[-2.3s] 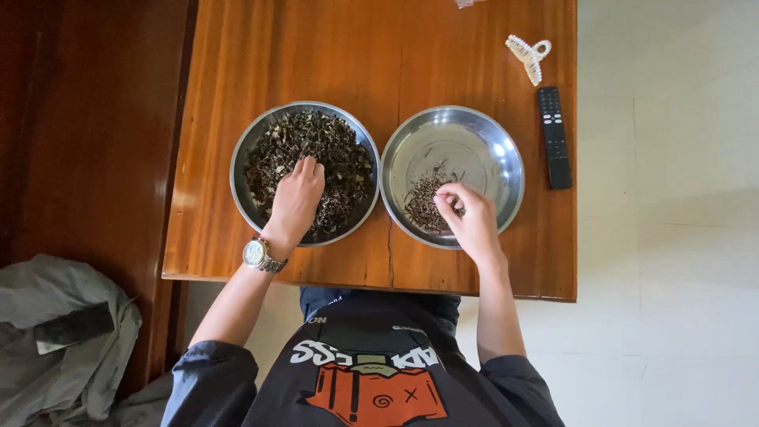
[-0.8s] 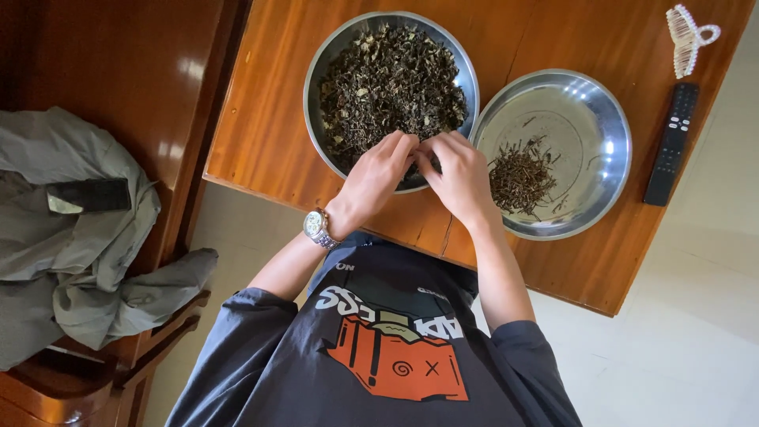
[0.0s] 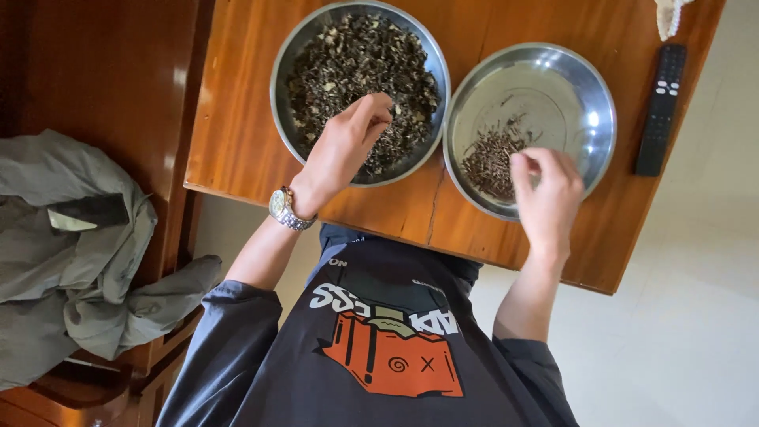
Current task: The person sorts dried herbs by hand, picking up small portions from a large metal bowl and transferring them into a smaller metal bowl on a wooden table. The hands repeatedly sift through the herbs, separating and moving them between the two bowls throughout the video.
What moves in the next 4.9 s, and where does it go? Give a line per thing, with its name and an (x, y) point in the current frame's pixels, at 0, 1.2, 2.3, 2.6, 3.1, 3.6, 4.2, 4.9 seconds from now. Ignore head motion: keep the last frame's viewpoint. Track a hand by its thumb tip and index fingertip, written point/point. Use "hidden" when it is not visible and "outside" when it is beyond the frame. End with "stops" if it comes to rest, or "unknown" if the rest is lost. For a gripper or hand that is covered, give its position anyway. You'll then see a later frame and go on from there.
left hand: (385, 122)/(391, 103) (297, 60)/(295, 68) (335, 101)/(335, 102) (346, 108)/(339, 113) (383, 119)/(382, 113) (384, 126)/(386, 126) (380, 137)/(381, 136) (467, 160)/(485, 154)
right hand: (519, 152)/(520, 158) (504, 142)/(500, 142) (404, 120)/(404, 107) (394, 122)/(397, 113) (389, 123)/(393, 118) (390, 131)/(391, 129) (390, 138)/(390, 135) (505, 150)/(508, 150)

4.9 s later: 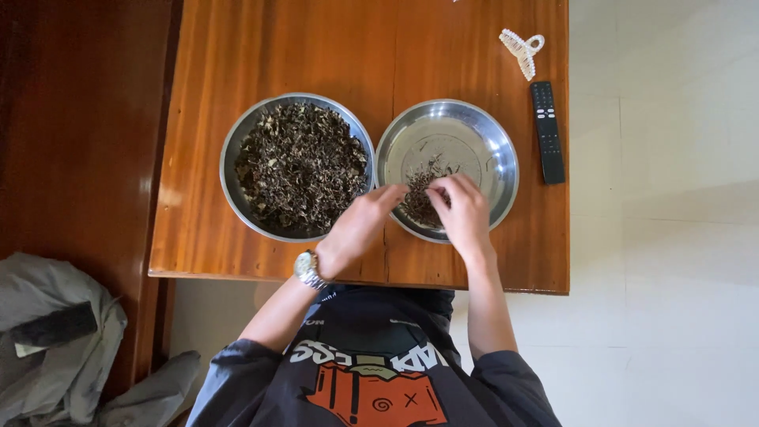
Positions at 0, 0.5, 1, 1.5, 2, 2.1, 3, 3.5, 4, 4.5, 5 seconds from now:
left hand: (396, 201)/(410, 194) (401, 216)/(412, 207) (273, 184)/(274, 185) (236, 161)/(249, 165) (232, 165)/(247, 166) (233, 161)/(248, 163) (280, 177)/(277, 176) (315, 190)/(311, 182) (314, 188)/(308, 183) (314, 183)/(313, 174) (312, 178)/(312, 181)
right hand: (430, 188)/(432, 187) (441, 186)/(441, 177) (341, 186)/(342, 177) (340, 186)/(340, 178) (322, 177)/(338, 170) (322, 178)/(334, 170) (344, 179)/(342, 170) (333, 174)/(332, 174) (322, 172)/(332, 180) (320, 178)/(323, 177) (321, 180)/(321, 180)

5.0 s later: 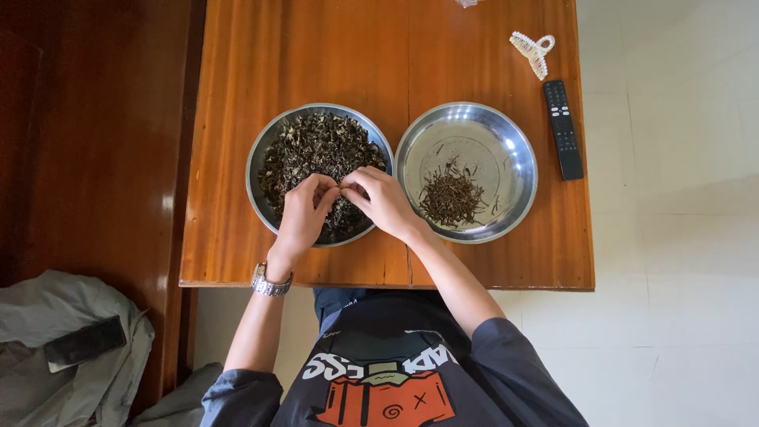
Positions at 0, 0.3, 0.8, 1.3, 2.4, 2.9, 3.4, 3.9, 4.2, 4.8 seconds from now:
left hand: (335, 188)/(335, 190) (337, 186)/(339, 192) (330, 174)/(333, 180) (332, 178)/(332, 184) (327, 184)/(341, 176) (335, 185)/(336, 177) (338, 189)/(343, 172) (328, 185)/(313, 188) (333, 220)/(315, 208) (293, 217)/(280, 215)
right hand: (344, 188)/(344, 188) (346, 190)/(345, 191) (348, 183)/(344, 182) (345, 186)/(342, 184) (450, 194)/(453, 206) (467, 205)/(475, 210) (479, 233)/(485, 239) (428, 233)/(431, 240) (368, 190)/(361, 183) (363, 181)/(352, 179)

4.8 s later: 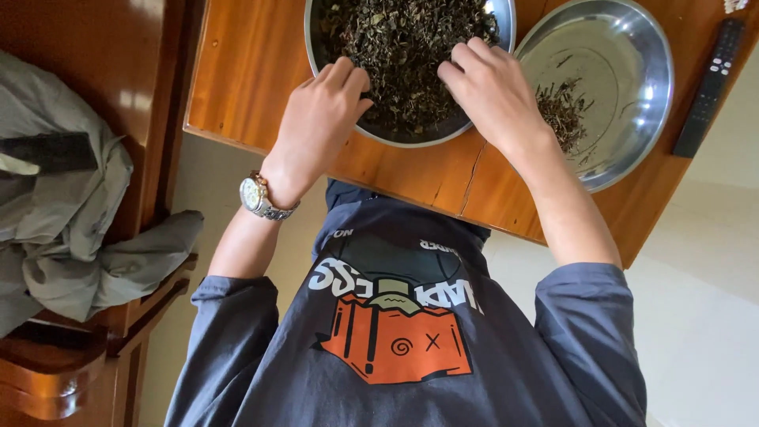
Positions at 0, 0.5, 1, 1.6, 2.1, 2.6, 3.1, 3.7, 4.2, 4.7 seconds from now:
left hand: (368, 100)/(358, 94) (370, 99)/(398, 102) (390, 99)/(402, 105) (398, 109)/(408, 108) (403, 101)/(407, 106) (427, 104)/(430, 108) (425, 104)/(430, 104) (429, 104)/(433, 103) (439, 99)/(447, 92) (443, 95)/(445, 95)
right hand: (462, 79)/(452, 71) (527, 98)/(527, 106) (565, 133)/(572, 130) (561, 138)/(568, 139) (563, 130)/(567, 133) (435, 106)/(444, 105) (440, 97)/(443, 102) (442, 100)/(442, 107) (448, 96)/(449, 105) (536, 112)/(526, 119)

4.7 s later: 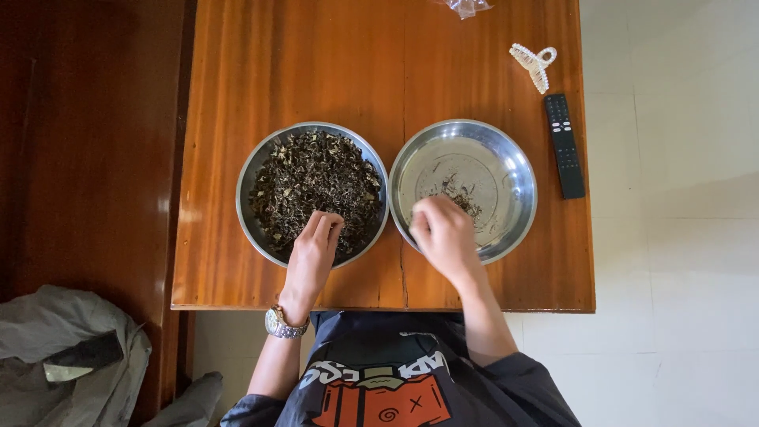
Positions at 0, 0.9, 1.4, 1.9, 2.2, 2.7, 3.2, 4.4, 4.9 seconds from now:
left hand: (340, 224)/(343, 223) (440, 219)/(446, 215) (372, 218)/(373, 222) (318, 228)/(315, 227) (316, 231)/(319, 230) (326, 223)/(327, 229) (314, 229)/(322, 226) (321, 208)/(324, 210) (326, 210)/(326, 214)
right hand: (419, 210)/(415, 218) (474, 211)/(475, 217) (441, 206)/(443, 208) (361, 221)/(360, 216) (358, 224)/(355, 214) (348, 222)/(352, 216) (349, 211)/(350, 214) (334, 210)/(335, 210) (335, 216)/(336, 214)

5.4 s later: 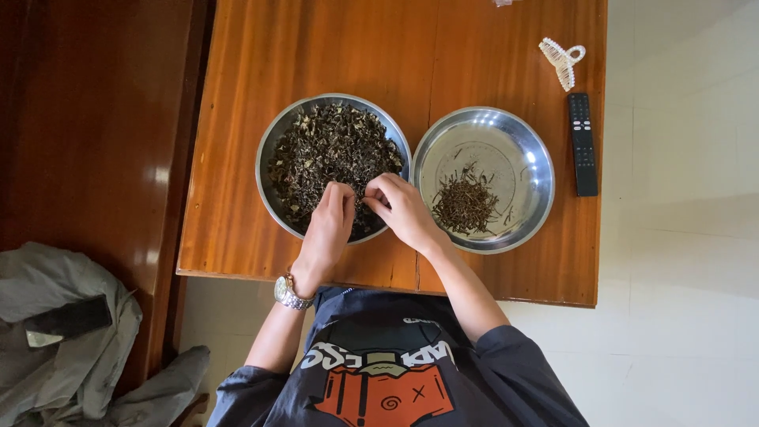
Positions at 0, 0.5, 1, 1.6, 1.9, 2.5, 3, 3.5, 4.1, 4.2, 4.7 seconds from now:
left hand: (350, 197)/(351, 202) (355, 200)/(356, 199) (323, 199)/(324, 198) (281, 193)/(275, 183) (327, 207)/(302, 161) (345, 212)/(344, 153) (336, 200)/(338, 167) (331, 196)/(336, 164) (329, 192)/(334, 169) (332, 186)/(335, 164) (316, 149)/(321, 144)
right hand: (366, 198)/(366, 195) (361, 197)/(360, 194) (423, 192)/(425, 194) (479, 201)/(481, 204) (474, 204)/(482, 210) (465, 204)/(471, 204) (464, 205)/(469, 206) (461, 206)/(466, 209) (459, 205)/(463, 208) (459, 205)/(464, 208) (454, 203)/(457, 205)

